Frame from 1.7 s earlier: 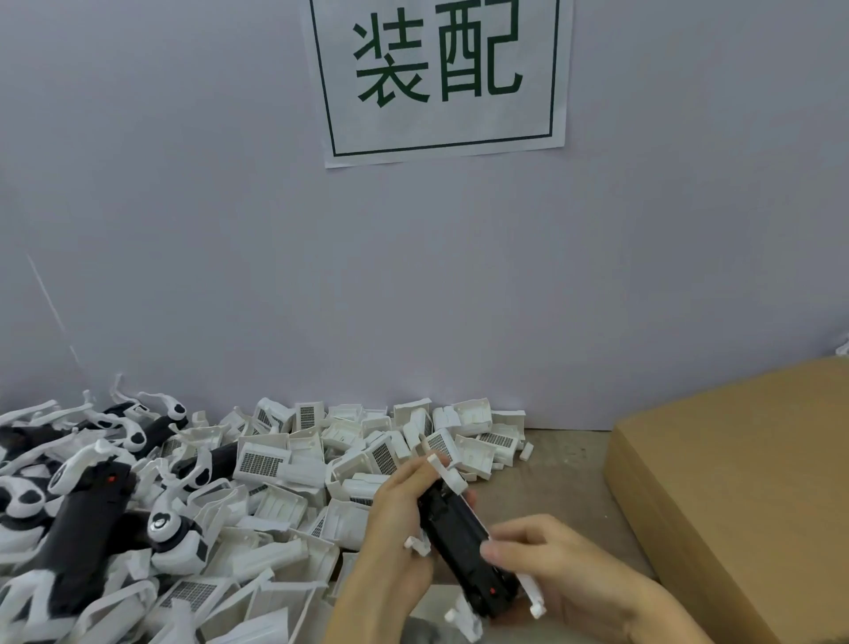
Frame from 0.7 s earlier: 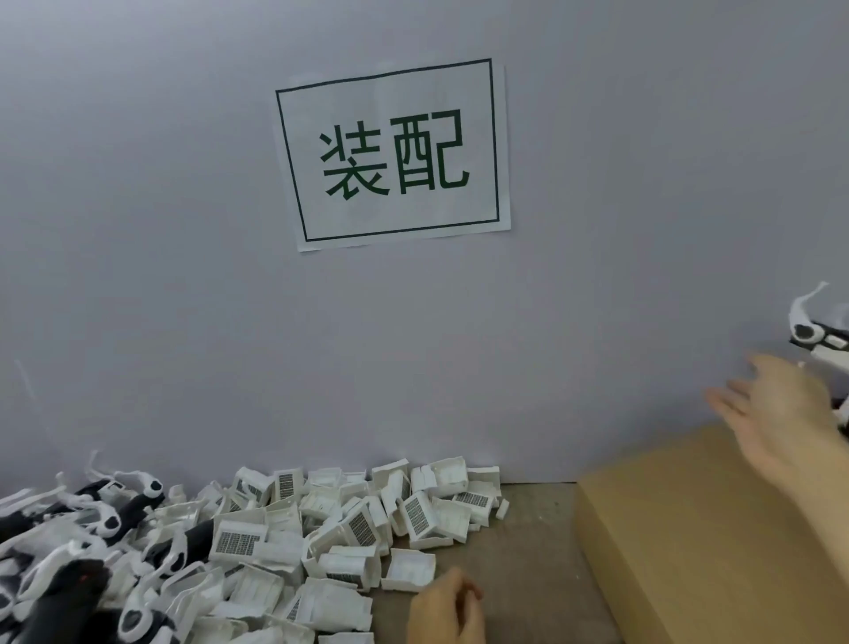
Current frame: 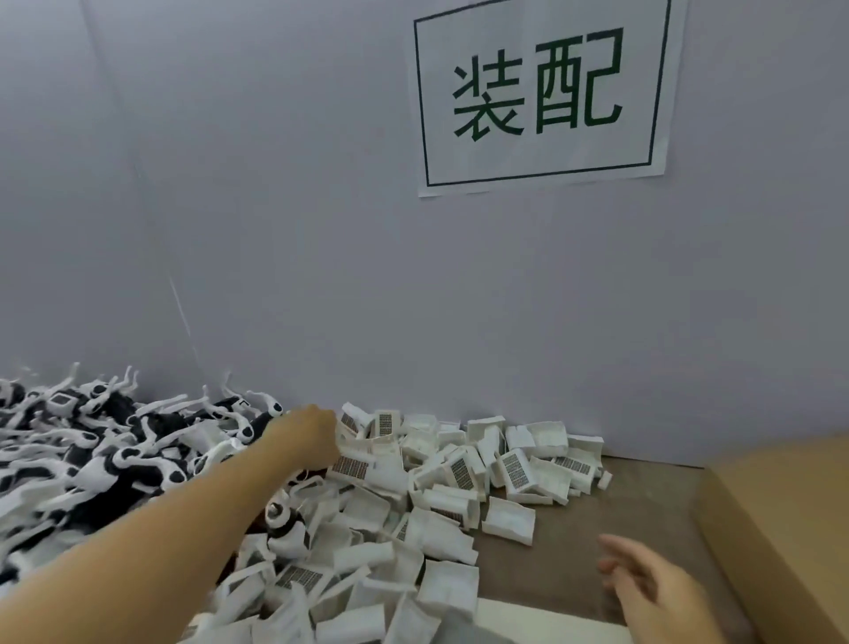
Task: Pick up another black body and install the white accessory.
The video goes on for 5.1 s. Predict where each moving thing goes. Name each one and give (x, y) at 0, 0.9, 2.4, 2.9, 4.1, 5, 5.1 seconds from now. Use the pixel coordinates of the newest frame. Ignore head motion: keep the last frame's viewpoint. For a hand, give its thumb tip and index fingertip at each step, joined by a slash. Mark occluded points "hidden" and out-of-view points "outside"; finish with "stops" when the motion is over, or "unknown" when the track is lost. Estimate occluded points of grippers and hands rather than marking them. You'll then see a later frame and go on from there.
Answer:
black robot dog body with white legs: hidden (414, 354) (601, 545) (604, 537) (535, 518) (583, 538) (582, 538)
left hand: (325, 441)/(320, 435) (427, 372)/(415, 333) (591, 515)/(599, 512) (606, 536)/(606, 516) (511, 484)/(533, 486) (570, 506)/(584, 499) (569, 506)/(581, 499)
right hand: (613, 579)/(587, 550) (608, 568)/(581, 551) (563, 582)/(567, 511) (573, 580)/(574, 541) (628, 512)/(619, 490) (575, 560)/(559, 533) (575, 565)/(556, 535)

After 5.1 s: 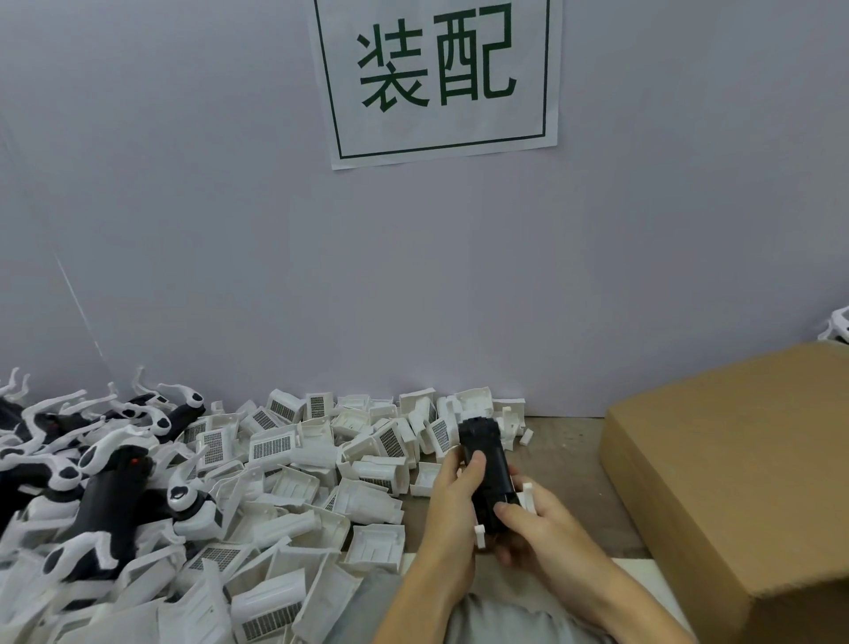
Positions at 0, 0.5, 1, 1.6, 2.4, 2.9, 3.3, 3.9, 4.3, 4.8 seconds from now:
black robot dog body with white legs: (488, 474) (486, 476) (489, 474) (487, 473) (486, 476) (483, 472) (452, 473) (492, 457) (486, 465) (381, 415)
white plastic cover with grille: (375, 547) (375, 547) (375, 547) (375, 547) (375, 547) (375, 547) (375, 547) (375, 547) (375, 547) (410, 541)
left hand: (484, 453)/(496, 447) (480, 455)/(490, 445) (488, 457)/(494, 443) (486, 458)/(492, 443) (481, 456)/(489, 447) (481, 456)/(477, 441) (436, 451)/(438, 447) (471, 445)/(471, 445) (489, 447)/(505, 452) (343, 403)/(388, 393)
right hand: (490, 505)/(472, 480) (485, 523)/(467, 486) (485, 506)/(473, 478) (488, 514)/(473, 480) (488, 524)/(469, 478) (487, 508)/(476, 472) (505, 481)/(494, 469) (472, 496)/(478, 471) (491, 484)/(486, 449) (429, 553)/(429, 537)

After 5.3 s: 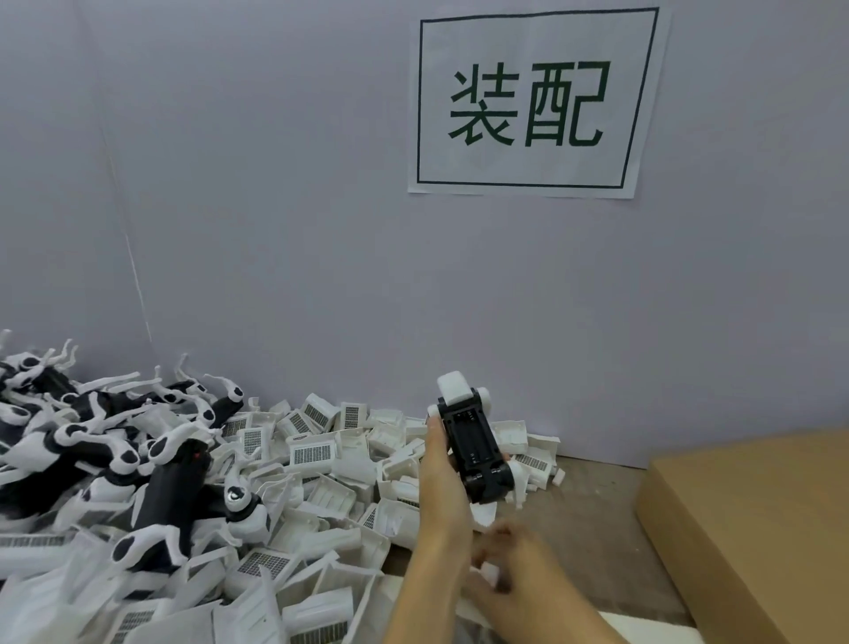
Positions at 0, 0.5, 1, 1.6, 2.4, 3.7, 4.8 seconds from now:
black robot dog body with white legs: (474, 445) (532, 486) (554, 519) (557, 519) (556, 517) (563, 526) (545, 502)
white plastic cover with grille: (488, 574) (566, 573) (565, 521) (571, 507) (565, 512) (563, 527) (546, 494)
left hand: (433, 408)/(488, 407) (529, 470)/(541, 469) (532, 492)/(552, 479) (534, 485)/(543, 470) (535, 485)/(558, 483) (554, 493)/(572, 527) (556, 506)/(551, 494)
right hand: (460, 565)/(462, 566) (564, 571)/(565, 501) (547, 495)/(571, 468) (550, 495)/(559, 484) (546, 502)/(556, 490) (564, 498)/(557, 494) (562, 504)/(555, 502)

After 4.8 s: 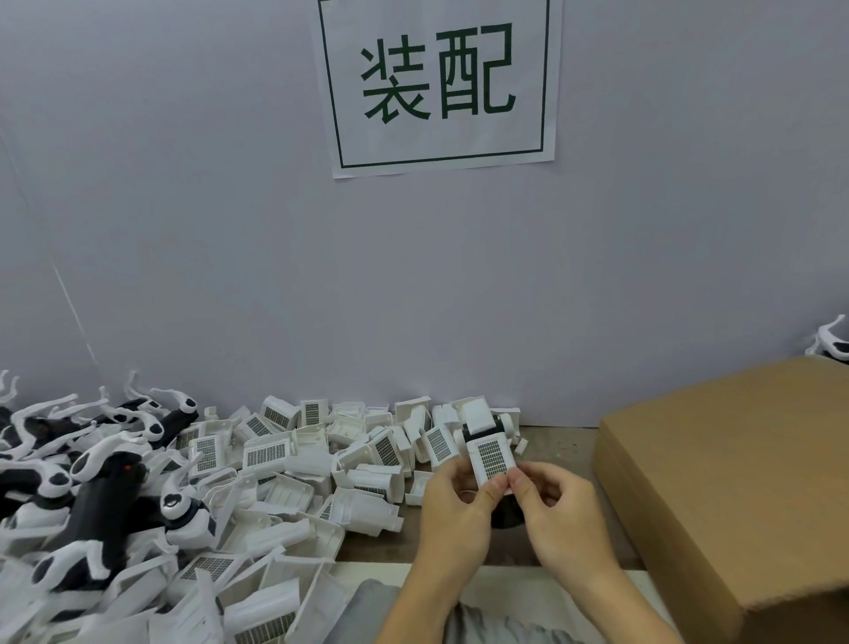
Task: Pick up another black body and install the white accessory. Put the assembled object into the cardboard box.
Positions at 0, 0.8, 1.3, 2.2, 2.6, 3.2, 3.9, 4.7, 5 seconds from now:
black robot dog body with white legs: (492, 469) (480, 460) (516, 482) (501, 480) (489, 506) (501, 495) hidden hidden hidden
white plastic cover with grille: (491, 461) (478, 450) (519, 463) (505, 453) (472, 524) hidden hidden hidden hidden
left hand: (503, 471)/(497, 460) (467, 444)/(479, 466) (471, 447)/(485, 425) (445, 445)/(447, 440) (456, 469)/(464, 473) (421, 468)/(453, 495) (454, 483)/(479, 513) (234, 434)/(233, 432) (175, 456)/(136, 440)
right hand: (510, 469)/(503, 467) (461, 496)/(482, 438) (545, 468)/(518, 474) (548, 448)/(501, 465) (526, 479)/(501, 515) (516, 495)/(495, 515) (796, 298)/(779, 290) (539, 507)/(513, 484) (531, 513)/(505, 494)

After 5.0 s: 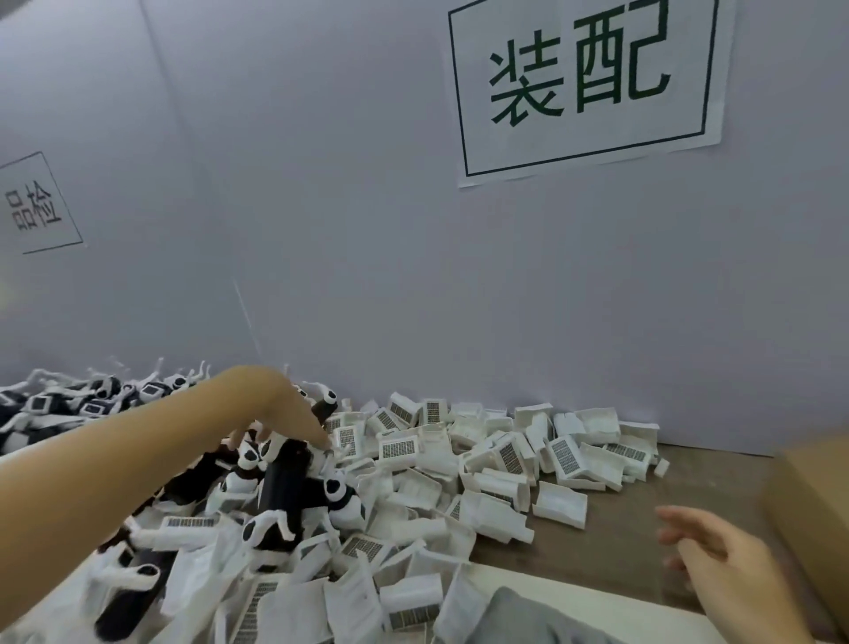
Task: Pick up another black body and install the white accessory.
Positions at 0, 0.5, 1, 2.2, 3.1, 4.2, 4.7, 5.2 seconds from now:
black robot dog body with white legs: (283, 490) (311, 449) (575, 445) (624, 509) (613, 498) (563, 497) (563, 495) (579, 507)
left hand: (330, 446)/(298, 428) (321, 416)/(318, 407) (563, 462)/(570, 450) (619, 491)/(617, 478) (621, 516)/(629, 486) (543, 462)/(581, 486) (559, 475)/(582, 482) (567, 470)/(611, 503)
right hand: (683, 549)/(650, 523) (685, 555)/(648, 530) (668, 511)/(636, 515) (600, 537)/(601, 485) (647, 532)/(653, 465) (689, 490)/(675, 468) (658, 533)/(633, 508) (612, 543)/(609, 562)

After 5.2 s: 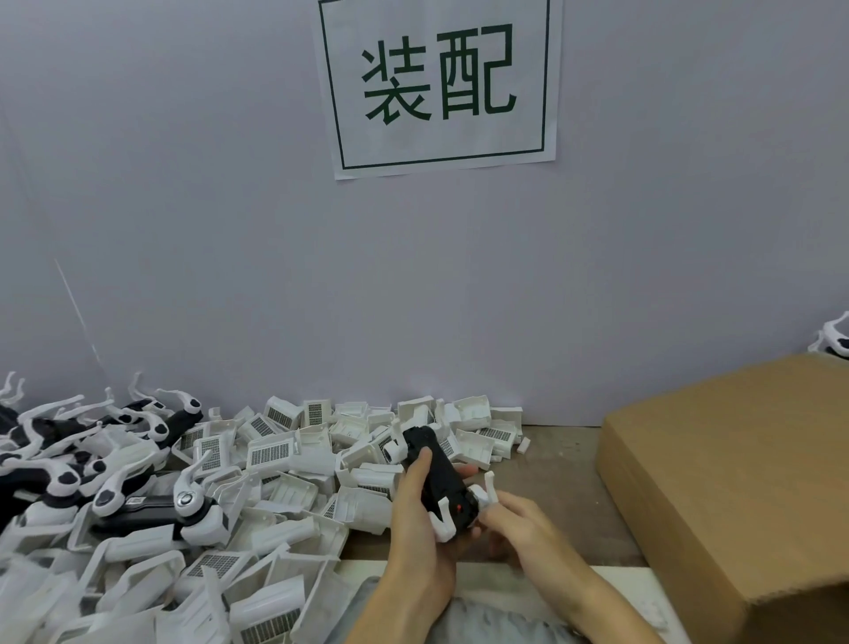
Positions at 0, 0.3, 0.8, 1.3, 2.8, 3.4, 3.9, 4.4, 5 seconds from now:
black robot dog body with white legs: (440, 481) (453, 480) (442, 484) (457, 482) (455, 488) (438, 478) (493, 483) (491, 482) (388, 457)
left hand: (435, 450)/(474, 477) (443, 445)/(480, 474) (436, 443)/(469, 471) (452, 453)/(468, 472) (451, 452)/(478, 483) (436, 475)/(471, 469) (476, 457)/(485, 458) (468, 458)/(506, 475) (361, 440)/(378, 436)
right hand: (470, 511)/(468, 530) (460, 505)/(444, 492) (467, 532)/(441, 505) (462, 514)/(439, 503) (471, 534)/(438, 516) (490, 486)/(478, 470) (489, 473)/(478, 470) (512, 464)/(480, 481) (493, 521)/(470, 515)

